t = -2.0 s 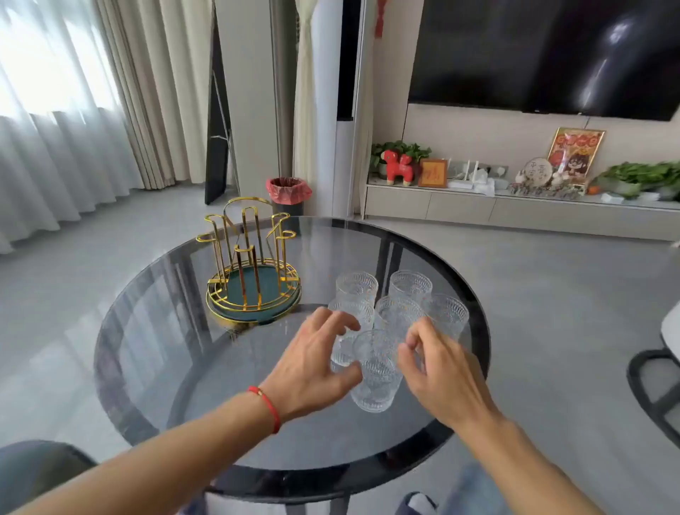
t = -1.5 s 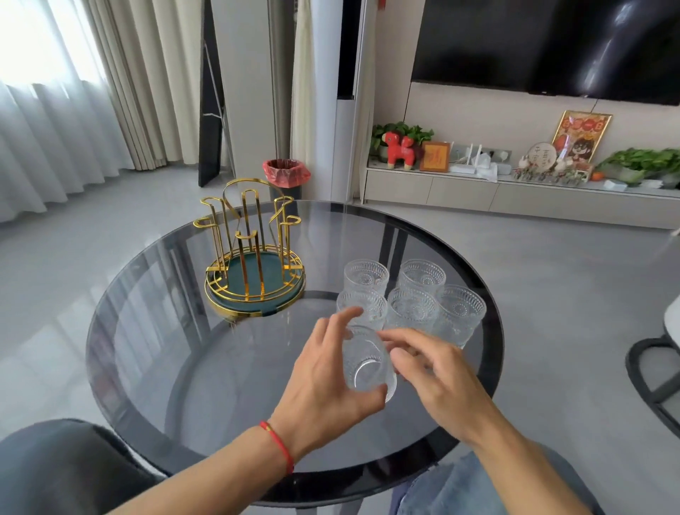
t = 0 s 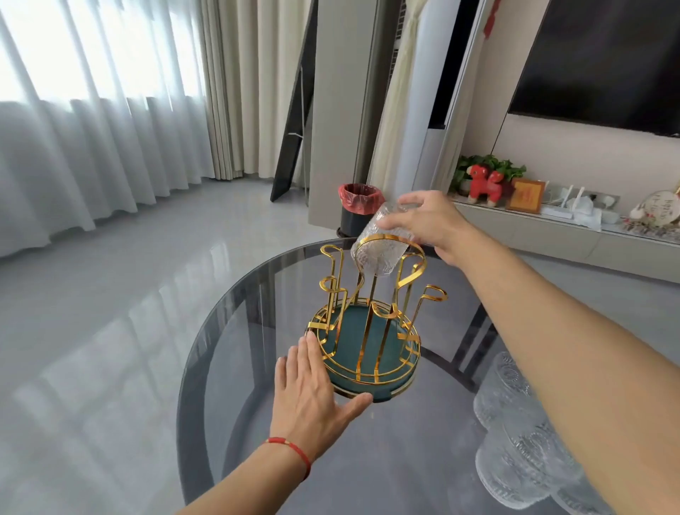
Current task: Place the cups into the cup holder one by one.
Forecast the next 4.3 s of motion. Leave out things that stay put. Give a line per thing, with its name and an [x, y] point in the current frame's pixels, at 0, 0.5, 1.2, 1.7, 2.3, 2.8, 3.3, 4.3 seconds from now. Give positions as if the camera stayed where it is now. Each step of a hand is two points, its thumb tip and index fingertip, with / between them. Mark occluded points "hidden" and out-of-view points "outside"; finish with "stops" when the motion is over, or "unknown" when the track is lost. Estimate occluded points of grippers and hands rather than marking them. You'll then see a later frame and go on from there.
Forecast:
clear ribbed glass cup: [381, 242] [373, 269] stops
clear ribbed glass cup: [521, 465] [521, 465] [521, 465] [521, 465] [450, 409] [458, 372] [438, 206] [333, 271]
left hand: [371, 388]/[314, 330] [373, 391]/[313, 329] [363, 398]/[319, 348] [461, 481]/[460, 425] [501, 448]/[436, 363] [436, 370]/[415, 341] [365, 376]/[320, 330] [361, 375]/[324, 327]
right hand: [375, 225]/[392, 202] [377, 268]/[355, 238] [524, 342]/[508, 336] [524, 480]/[545, 417] [485, 443]/[500, 386] [492, 382]/[489, 345] [454, 188]/[476, 166] [323, 272]/[322, 232]

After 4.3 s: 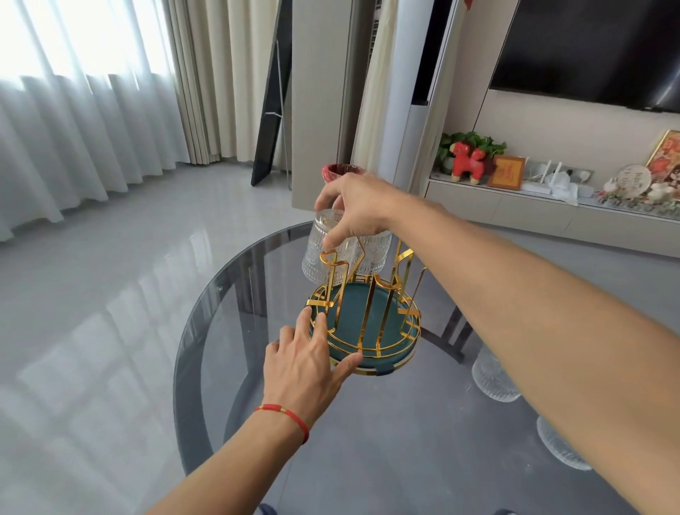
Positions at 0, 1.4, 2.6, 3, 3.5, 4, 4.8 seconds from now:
clear ribbed glass cup: [495, 375] [515, 361] [512, 320] [485, 221] [430, 228] [411, 256] [427, 264]
left hand: [363, 350]/[321, 305] [477, 402]/[465, 359] [424, 413]/[403, 337] [392, 425]/[387, 347] [385, 418]/[384, 348] [381, 409]/[384, 351] [444, 397]/[440, 360]
right hand: [319, 247]/[315, 207] [499, 367]/[498, 311] [512, 304]/[522, 273] [482, 200]/[509, 186] [422, 218]/[436, 184] [412, 262]/[411, 215] [546, 380]/[544, 353]

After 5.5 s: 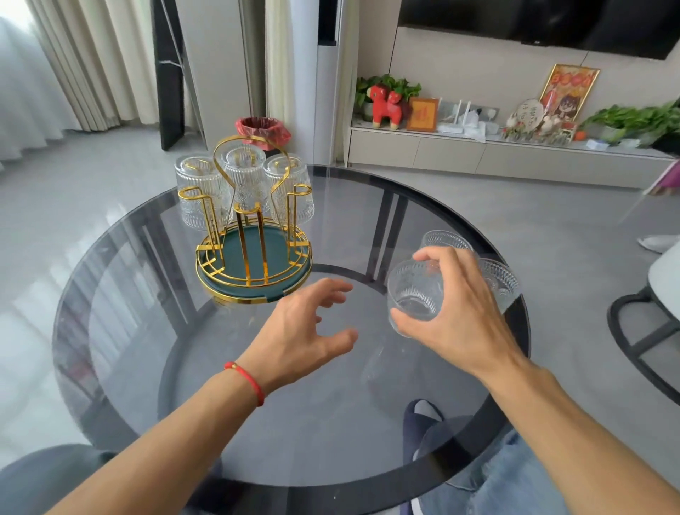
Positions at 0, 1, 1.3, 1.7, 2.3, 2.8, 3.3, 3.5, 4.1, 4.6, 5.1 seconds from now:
clear ribbed glass cup: [416, 294] [253, 221] [199, 164] [197, 200] [199, 228] [203, 222] stops
clear ribbed glass cup: [445, 251] [445, 251] [445, 251] [445, 251] [445, 251] [445, 251] [445, 251] [432, 274] [349, 263] [352, 185] [290, 213]
left hand: [356, 330]/[349, 281] [269, 312]/[248, 269] [258, 322]/[250, 279] [253, 325]/[248, 280] [253, 319]/[247, 284] [299, 297]/[294, 260] [366, 300]/[365, 263] [386, 295]/[376, 253] [359, 267]/[312, 245] [294, 307]/[294, 285] [295, 313]/[293, 293]
right hand: [393, 317]/[412, 260] [249, 198]/[272, 166] [167, 142]/[204, 95] [162, 191]/[188, 136] [168, 215]/[199, 180] [317, 237]/[323, 226] [418, 265]/[440, 234] [413, 269]/[432, 231] [353, 245]/[335, 258] [345, 173]/[372, 145] [273, 211]/[299, 163]

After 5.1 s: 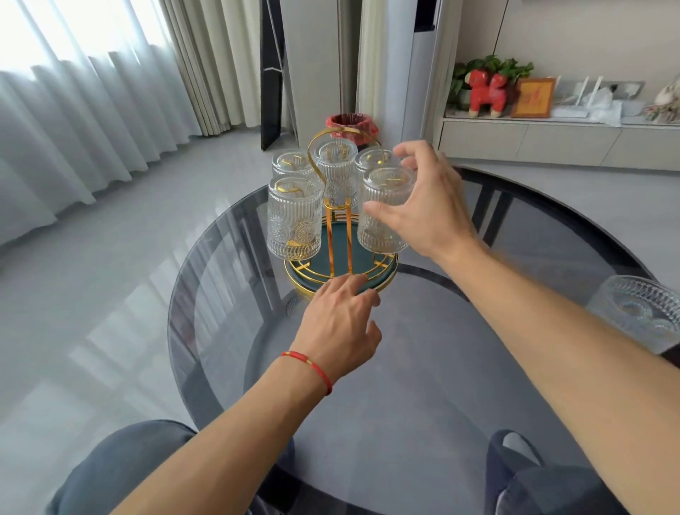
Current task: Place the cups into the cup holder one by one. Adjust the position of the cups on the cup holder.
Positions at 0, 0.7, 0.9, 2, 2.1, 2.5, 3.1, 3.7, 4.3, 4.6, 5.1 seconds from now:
clear ribbed glass cup: [386, 210] [395, 222] [395, 222] [395, 222] [395, 222] [395, 222] [395, 222] [395, 222] [395, 222] [395, 222] [398, 214]
clear ribbed glass cup: [633, 314] [633, 314] [633, 314] [402, 296] [396, 292] [398, 270] [345, 195] [338, 234] stops
left hand: [378, 318]/[377, 295] [416, 335]/[421, 292] [430, 357]/[434, 312] [436, 320]/[385, 274] [422, 307]/[374, 272] [415, 313]/[377, 265] [366, 334]/[357, 284] [368, 333]/[359, 288] [395, 331]/[386, 296] [387, 336]/[380, 310] [389, 335]/[381, 310]
right hand: [364, 207]/[394, 156] [469, 286]/[479, 253] [529, 314]/[549, 275] [437, 278]/[422, 257] [434, 269]/[417, 281] [415, 266]/[430, 233] [323, 200]/[350, 128] [311, 230]/[328, 190] [400, 227]/[380, 177] [399, 228]/[376, 189] [418, 219]/[393, 190]

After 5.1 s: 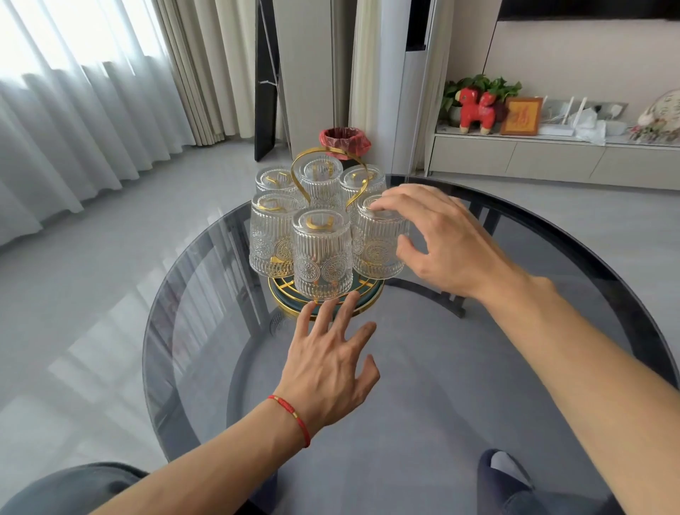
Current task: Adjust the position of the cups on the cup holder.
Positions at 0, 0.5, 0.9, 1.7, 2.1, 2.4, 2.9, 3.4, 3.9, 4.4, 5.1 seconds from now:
clear ribbed glass cup: [321, 181] [321, 181] [321, 181] [321, 181] [321, 181] [321, 181] [321, 181] [321, 181] [321, 181] [313, 182] [301, 178]
left hand: [372, 357]/[366, 329] [372, 358]/[366, 330] [372, 357]/[367, 328] [370, 355]/[365, 311] [372, 352]/[366, 308] [372, 353]/[366, 307] [371, 353]/[365, 307] [373, 352]/[366, 306] [370, 356]/[366, 312] [371, 355]/[366, 312] [368, 357]/[367, 318]
right hand: [402, 240]/[377, 209] [396, 243]/[374, 200] [411, 241]/[381, 208] [380, 176]/[361, 178] [382, 164]/[364, 174] [390, 163]/[372, 168] [383, 166]/[364, 171] [356, 128]/[341, 136] [314, 121]/[310, 171] [301, 97]/[312, 173] [299, 106]/[316, 163]

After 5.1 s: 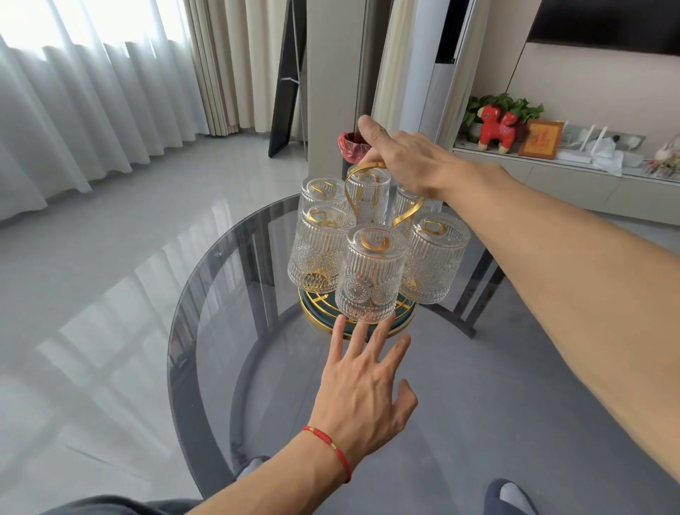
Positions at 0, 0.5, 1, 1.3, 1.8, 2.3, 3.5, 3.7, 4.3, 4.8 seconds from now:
clear ribbed glass cup: [368, 195] [368, 195] [357, 181] stops
clear ribbed glass cup: [371, 273] [371, 273] [371, 273] [371, 273] [371, 273] [371, 273] [367, 284] stops
left hand: [407, 384]/[403, 342] [407, 385]/[404, 342] [409, 386]/[407, 347] [409, 385]/[407, 347] [408, 386]/[406, 337] [409, 388]/[403, 331] [406, 382]/[399, 328] stops
right hand: [363, 117]/[363, 175] [367, 118]/[360, 178] [380, 108]/[357, 178] [365, 99]/[340, 166] [311, 120]/[319, 196] [293, 128]/[311, 186] [310, 232]/[344, 201] [300, 229]/[357, 195] [291, 242]/[335, 227] [293, 249]/[334, 211]

